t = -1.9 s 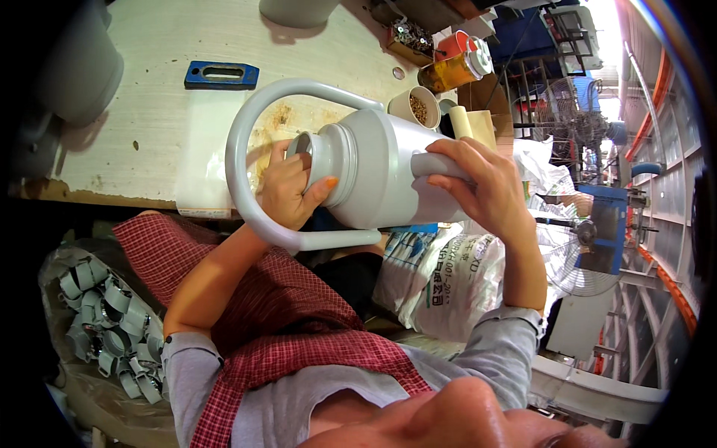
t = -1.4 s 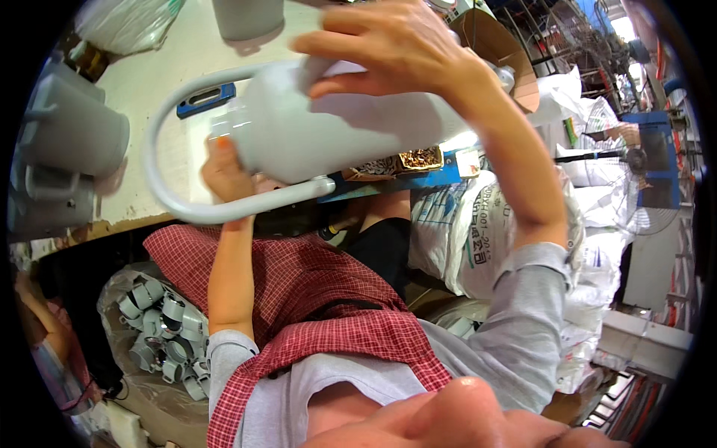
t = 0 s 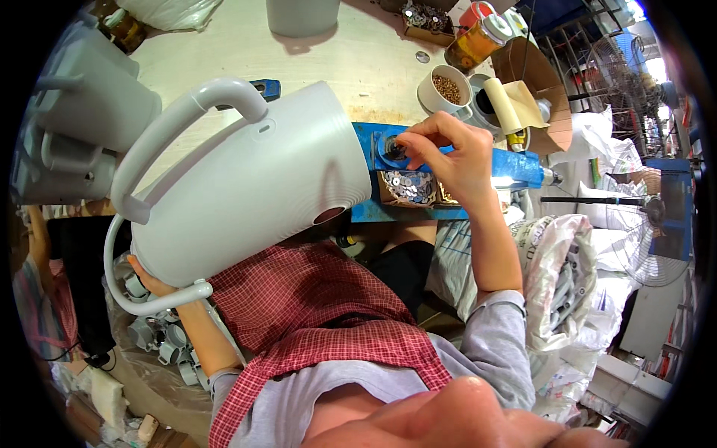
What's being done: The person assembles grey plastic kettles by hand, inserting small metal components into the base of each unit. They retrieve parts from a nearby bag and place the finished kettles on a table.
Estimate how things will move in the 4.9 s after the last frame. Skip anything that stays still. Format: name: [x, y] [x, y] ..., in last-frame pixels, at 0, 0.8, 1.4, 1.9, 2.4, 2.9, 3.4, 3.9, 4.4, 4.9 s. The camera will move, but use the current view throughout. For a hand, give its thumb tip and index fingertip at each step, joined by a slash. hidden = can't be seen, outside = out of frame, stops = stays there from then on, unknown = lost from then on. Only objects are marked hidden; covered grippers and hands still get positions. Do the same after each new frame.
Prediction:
grey plastic kettle with two handles: [249, 185] [249, 193] [228, 190] [246, 193] [259, 189] [329, 161] [325, 172] [326, 172] [325, 174] [310, 172]
small brass rivet: [395, 146] [412, 137] [412, 137] [412, 137] [412, 137] [412, 137] [412, 137] hidden hidden hidden
left hand: [130, 260]/[141, 231] [132, 264]/[145, 235] [123, 272]/[134, 243] [127, 263]/[138, 233] [128, 254]/[144, 223] [158, 199]/[182, 173] [173, 200]/[204, 194] [173, 196]/[202, 205] [183, 196]/[214, 204] [182, 201]/[209, 191]
right hand: [402, 139]/[412, 137] [421, 183]/[421, 178] [426, 184]/[423, 179] [429, 137]/[434, 128] [430, 151]/[435, 137] [449, 190]/[456, 181] [468, 159]/[487, 123] [422, 136]/[418, 91] [414, 141]/[416, 101] [404, 140]/[413, 104]

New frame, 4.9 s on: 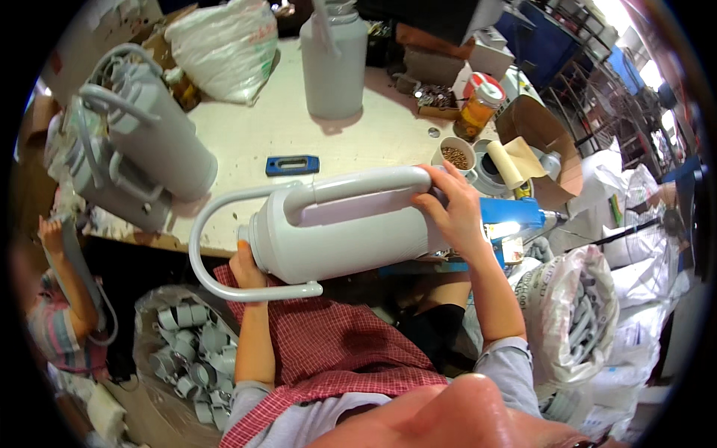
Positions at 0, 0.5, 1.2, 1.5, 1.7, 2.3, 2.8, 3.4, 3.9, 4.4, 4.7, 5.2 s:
grey plastic kettle with two handles: [347, 226] [329, 195] [261, 238] [304, 270] [324, 285] [319, 311] [301, 332] [291, 326] [218, 398] [242, 359] [256, 361] [270, 338]
round grey base cap: hidden hidden [539, 424] [569, 404] [565, 335] [430, 290] [399, 310] [389, 297] [301, 378] [329, 379] [340, 384] [356, 373]
white barcode sticker: hidden hidden hidden hidden hidden hidden hidden hidden hidden [280, 254] [331, 348] [325, 385]
left hand: [238, 243]/[261, 241] [280, 215]/[295, 210] [210, 254]/[227, 244] [192, 292]/[208, 276] [217, 293]/[231, 276] [200, 334]/[218, 319] [188, 335]/[200, 323] [185, 350]/[199, 340] [145, 440]/[145, 401] [158, 334]/[161, 316] [160, 326]/[173, 318] [173, 297]/[182, 292]
right hand: [417, 198]/[421, 169] [510, 344]/[529, 328] [519, 427]/[543, 418] [565, 418]/[579, 418] [543, 376]/[563, 354] [414, 351]/[428, 301] [401, 372]/[402, 307] [450, 353]/[425, 270] [306, 311]/[303, 296] [291, 258]/[288, 253] [341, 343]/[335, 338] [319, 375]/[305, 361]

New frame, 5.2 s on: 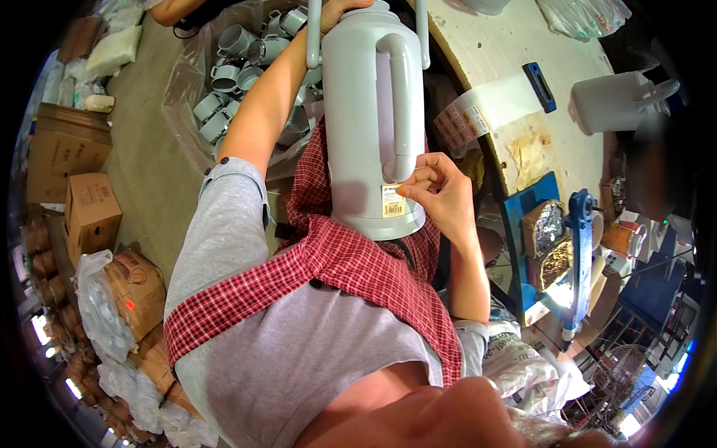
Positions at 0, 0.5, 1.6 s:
grey plastic kettle with two handles: [373, 121] [372, 117] outside
round grey base cap: [381, 225] [377, 224] outside
left hand: [366, 4]/[375, 13] [357, 3]/[363, 17] outside
right hand: [404, 188]/[412, 166] [380, 219]/[406, 172] outside/[546, 0]

